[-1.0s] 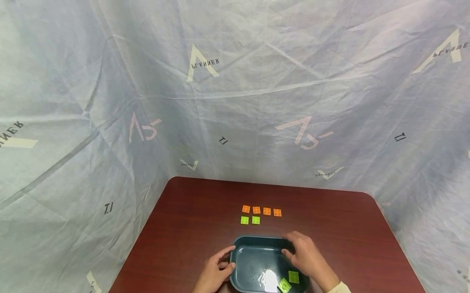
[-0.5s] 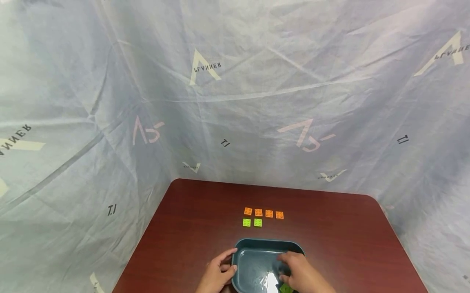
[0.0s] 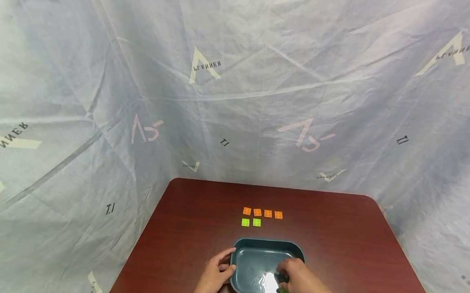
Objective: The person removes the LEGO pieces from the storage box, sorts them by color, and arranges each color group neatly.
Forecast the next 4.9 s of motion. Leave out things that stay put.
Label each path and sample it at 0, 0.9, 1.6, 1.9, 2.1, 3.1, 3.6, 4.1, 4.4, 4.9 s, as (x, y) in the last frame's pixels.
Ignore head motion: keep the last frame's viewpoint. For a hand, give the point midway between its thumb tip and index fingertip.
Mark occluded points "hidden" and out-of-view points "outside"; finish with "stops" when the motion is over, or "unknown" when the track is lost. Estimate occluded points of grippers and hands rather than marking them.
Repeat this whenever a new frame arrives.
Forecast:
lime green square LEGO piece: (283, 290) (283, 286) (281, 281) (279, 275) (279, 267) (279, 252) (277, 242) (274, 232) (275, 225) (273, 218)
right hand: (278, 284) (275, 290) (277, 286) (276, 280) (275, 273) (274, 255) (274, 244) (272, 232) (273, 227) (271, 220)

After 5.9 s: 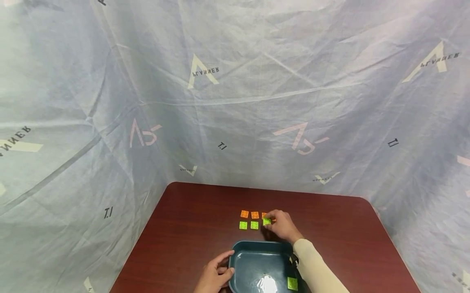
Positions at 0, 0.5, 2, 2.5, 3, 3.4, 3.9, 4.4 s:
right hand: (266, 224) (264, 226) (265, 221) (271, 219) (275, 228) (275, 244) (277, 266) (280, 282)

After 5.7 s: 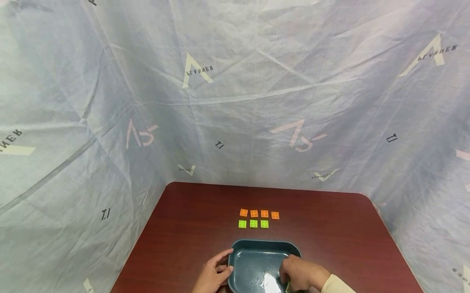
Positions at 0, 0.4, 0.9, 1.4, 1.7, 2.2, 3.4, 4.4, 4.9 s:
lime green square LEGO piece: hidden hidden (290, 287) (285, 272) (281, 263) (277, 248) (273, 221) stops
right hand: (287, 291) (289, 292) (286, 287) (282, 274) (279, 268) (276, 252) (272, 224) stops

